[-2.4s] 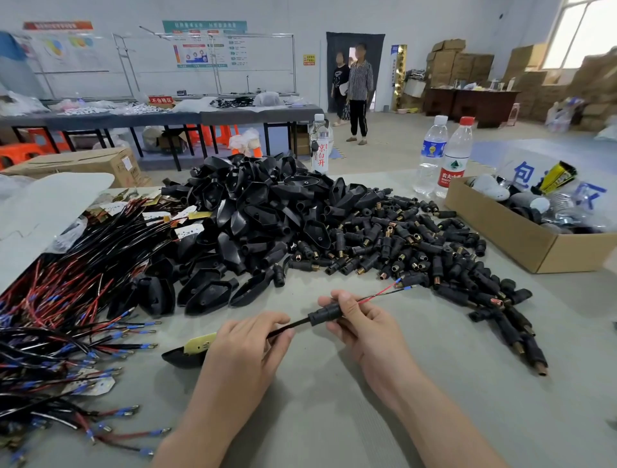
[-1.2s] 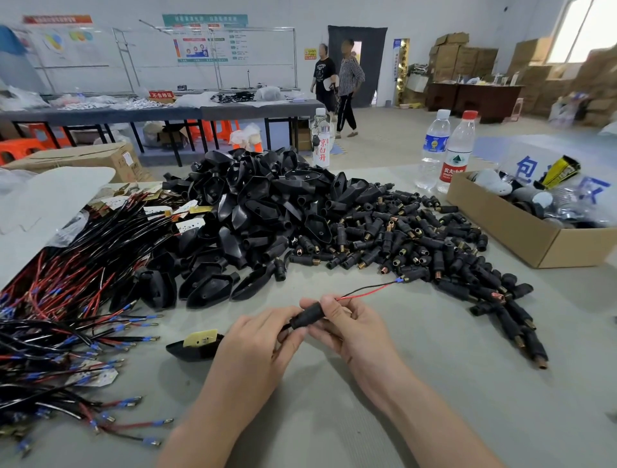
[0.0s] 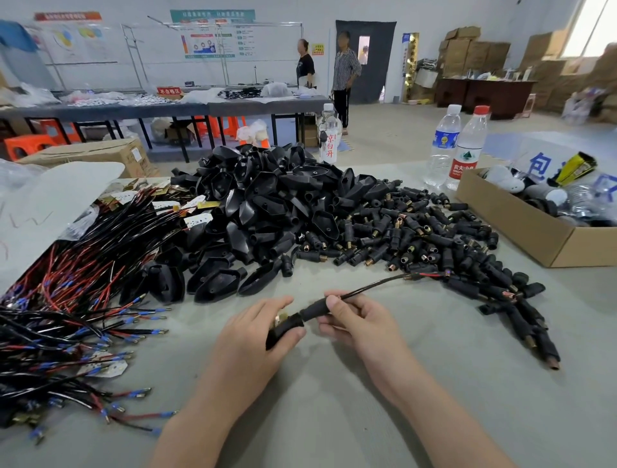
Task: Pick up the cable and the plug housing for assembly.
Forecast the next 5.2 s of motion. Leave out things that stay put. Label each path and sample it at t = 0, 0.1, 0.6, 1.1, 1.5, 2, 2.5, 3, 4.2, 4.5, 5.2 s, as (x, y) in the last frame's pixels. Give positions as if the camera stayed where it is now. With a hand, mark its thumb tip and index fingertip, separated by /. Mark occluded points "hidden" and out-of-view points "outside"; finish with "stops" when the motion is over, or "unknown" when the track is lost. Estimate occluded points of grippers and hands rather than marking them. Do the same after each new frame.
black cable assembly with housing, stem and yellow board: (308, 313) (311, 310) (312, 309) (315, 311) (312, 311) (310, 313) (310, 310) (304, 313) (313, 314) (266, 307) outside
left hand: (301, 329)/(292, 301) (298, 332)/(290, 305) (295, 331)/(292, 299) (300, 335)/(300, 300) (299, 331)/(297, 300) (300, 329)/(298, 301) (298, 322)/(298, 299) (298, 323)/(298, 307) (299, 328)/(296, 296) (201, 328)/(146, 296) outside
right hand: (327, 299)/(323, 297) (332, 297)/(329, 294) (337, 292)/(331, 295) (340, 293)/(333, 292) (334, 299)/(327, 294) (331, 301)/(322, 296) (330, 295)/(316, 295) (322, 305)/(321, 302) (337, 302)/(330, 306) (291, 302)/(276, 308) (42, 358)/(20, 360)

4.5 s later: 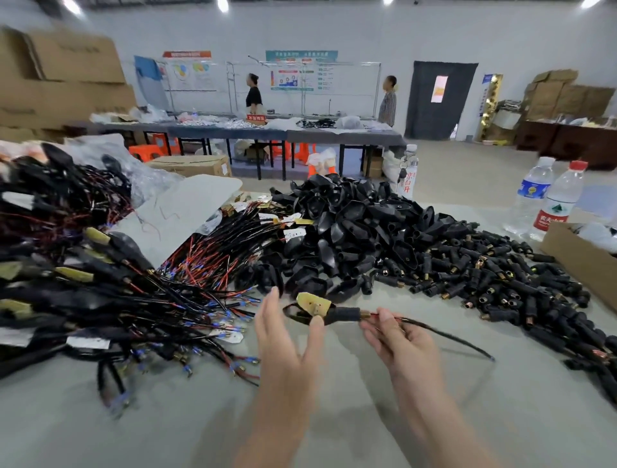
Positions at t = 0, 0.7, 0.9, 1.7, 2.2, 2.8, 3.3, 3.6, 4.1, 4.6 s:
black cable assembly with housing, stem and yellow board: (349, 315) (110, 249) (130, 256) (134, 259) stops
black cable with red lead and LED board: hidden hidden hidden hidden (258, 234) (279, 281) (265, 270) (271, 274) (327, 314) (319, 306)
black teardrop plastic housing: hidden hidden hidden hidden hidden hidden (289, 275) (302, 276) (402, 332) (396, 328)
left hand: (317, 315)/(279, 284) (92, 235)/(95, 244) (114, 261)/(124, 262) (231, 263)/(232, 257) (264, 231)/(264, 238) (289, 289)/(290, 290) (260, 278)/(267, 278) (278, 281)/(282, 281) (361, 327)/(359, 327) (349, 314)/(355, 320)
right hand: (382, 312)/(368, 314) (228, 309)/(213, 308) (283, 329)/(268, 320) (315, 336)/(301, 322) (313, 336)/(299, 321) (320, 328)/(308, 314) (275, 284)/(283, 278) (300, 288)/(305, 290) (402, 336)/(390, 324) (407, 314)/(387, 318)

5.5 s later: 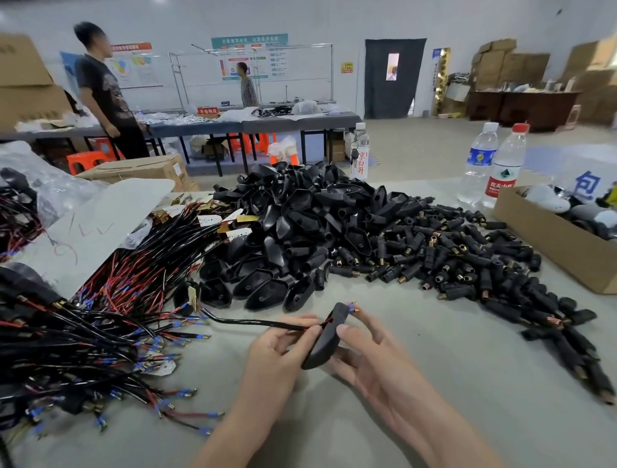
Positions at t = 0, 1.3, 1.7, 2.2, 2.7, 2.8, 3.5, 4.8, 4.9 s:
black cable with red lead and LED board: (270, 324) (303, 317) (328, 297) (341, 303) (374, 318) (379, 317) (395, 320) (317, 324) (304, 328)
black teardrop plastic housing: (326, 338) (307, 321) (272, 307) (283, 311) (325, 322) (324, 328) (315, 343) (241, 336) (226, 336)
left hand: (315, 332)/(318, 322) (292, 317)/(305, 317) (256, 305)/(262, 310) (266, 305)/(263, 302) (291, 315)/(295, 312) (280, 315)/(285, 314) (281, 330)/(298, 313) (223, 315)/(219, 296) (264, 315)/(265, 296)
right hand: (333, 330)/(338, 305) (393, 299)/(382, 295) (415, 290)/(407, 288) (445, 286)/(438, 284) (370, 312)/(354, 311) (376, 309)/(363, 308) (354, 327)/(350, 320) (393, 302)/(381, 299) (371, 307)/(360, 304)

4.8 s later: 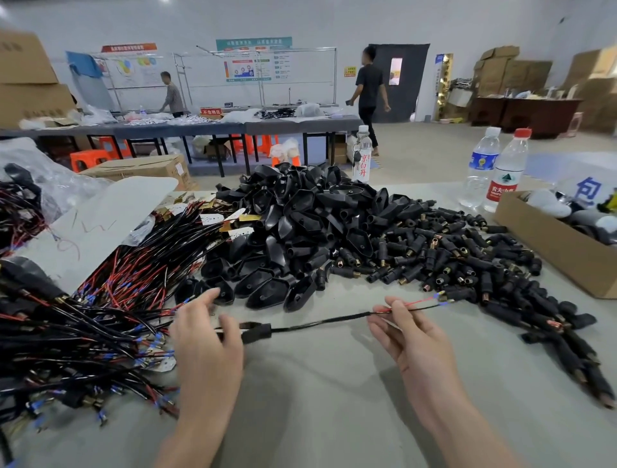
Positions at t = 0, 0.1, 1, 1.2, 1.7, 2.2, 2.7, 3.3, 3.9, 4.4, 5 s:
black cable with red lead and LED board: (318, 323) (305, 327) (249, 363) (247, 360) (242, 358) (250, 363) (253, 361) (259, 359) (259, 357) (258, 346) (259, 337)
black teardrop plastic housing: (243, 334) (228, 333) (182, 340) (179, 337) (174, 337) (177, 342) (181, 339) (184, 334) (184, 333) (190, 334) (193, 333)
black cylindrical stem with brass thread: hidden (343, 273) (343, 273) (343, 273) (345, 277) (376, 330) (376, 322) (368, 330) (338, 336) (343, 333) (350, 332)
left hand: (225, 313)/(221, 294) (265, 313)/(267, 294) (304, 326)/(296, 338) (301, 322)/(291, 336) (300, 321)/(292, 327) (314, 338)/(315, 340) (312, 338)/(310, 343) (314, 336)/(313, 342) (314, 330)/(318, 337) (279, 302)/(298, 317) (304, 326)/(295, 346)
right hand: (394, 303)/(382, 300) (372, 307)/(361, 304) (351, 324)/(343, 315) (360, 284)/(349, 274) (352, 281)/(352, 273) (379, 334)/(366, 323) (380, 326)/(365, 318) (376, 332)/(358, 324) (359, 337)/(346, 325) (364, 334)/(351, 326) (368, 330)/(358, 322)

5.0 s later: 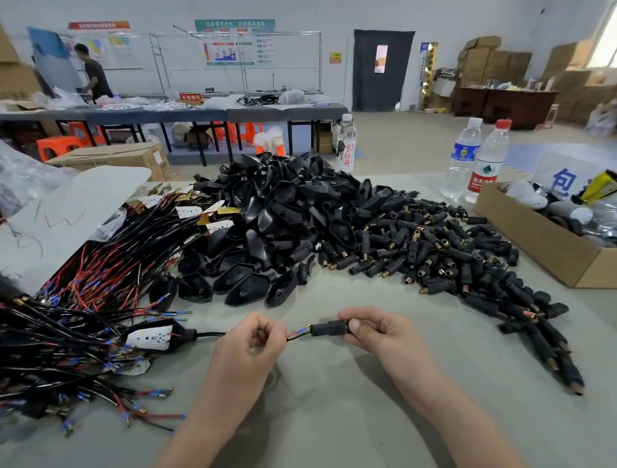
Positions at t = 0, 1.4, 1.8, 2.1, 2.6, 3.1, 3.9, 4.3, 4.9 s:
black cable with red lead and LED board: (236, 337) (235, 347) (233, 344) (230, 344) (232, 345) (231, 347) stops
black cylindrical stem with brass thread: (331, 329) (318, 328) (310, 324) (303, 325) (309, 326) (308, 329) (310, 327) stops
left hand: (283, 324)/(274, 345) (292, 324)/(294, 335) (280, 316)/(288, 330) (274, 310)/(283, 324) (279, 314)/(286, 331) (281, 316)/(286, 333) (282, 314)/(290, 325) (287, 319)/(294, 327) (287, 323)/(292, 331)
right hand: (350, 325)/(338, 318) (341, 323)/(330, 313) (334, 331)/(323, 315) (321, 339)/(313, 323) (330, 328)/(319, 316) (338, 334)/(322, 323) (326, 333)/(313, 327) (333, 328)/(319, 318) (329, 328)/(323, 312)

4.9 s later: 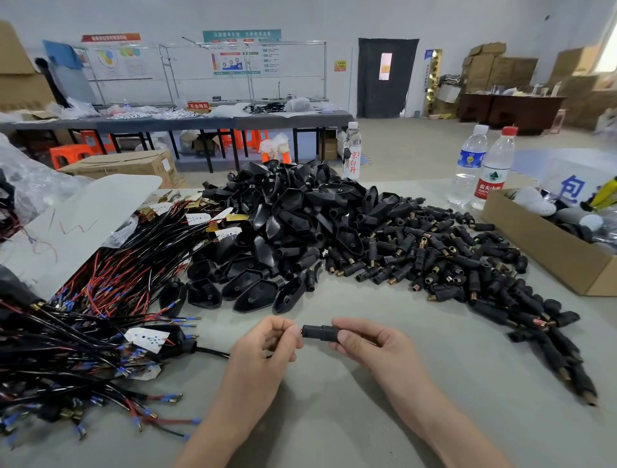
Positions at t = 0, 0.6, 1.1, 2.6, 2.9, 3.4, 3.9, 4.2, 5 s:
black cable with red lead and LED board: (241, 357) (244, 357) (243, 355) (254, 357) (259, 354) (256, 357) (289, 349) (290, 345) (299, 338)
black teardrop plastic housing: (165, 341) (166, 342) (164, 341) (166, 342) (173, 342) (169, 343) (194, 350) (197, 355) (200, 357)
black cylindrical stem with brass thread: (321, 333) (321, 329) (316, 325) (317, 330) (318, 331) (313, 329) (341, 328) (341, 326) (332, 328)
left hand: (296, 330)/(301, 338) (294, 331)/(300, 340) (290, 326)/(295, 334) (311, 337)/(313, 331) (311, 341)/(313, 341) (306, 343)/(307, 335) (312, 346)/(310, 343) (307, 345)/(307, 344) (292, 339)/(291, 345)
right hand: (337, 335)/(332, 319) (341, 333)/(337, 311) (341, 330)/(335, 317) (353, 319)/(345, 318) (367, 311)/(358, 313) (356, 313)/(337, 311) (384, 305)/(371, 307) (361, 322)/(359, 309) (360, 320)/(352, 309)

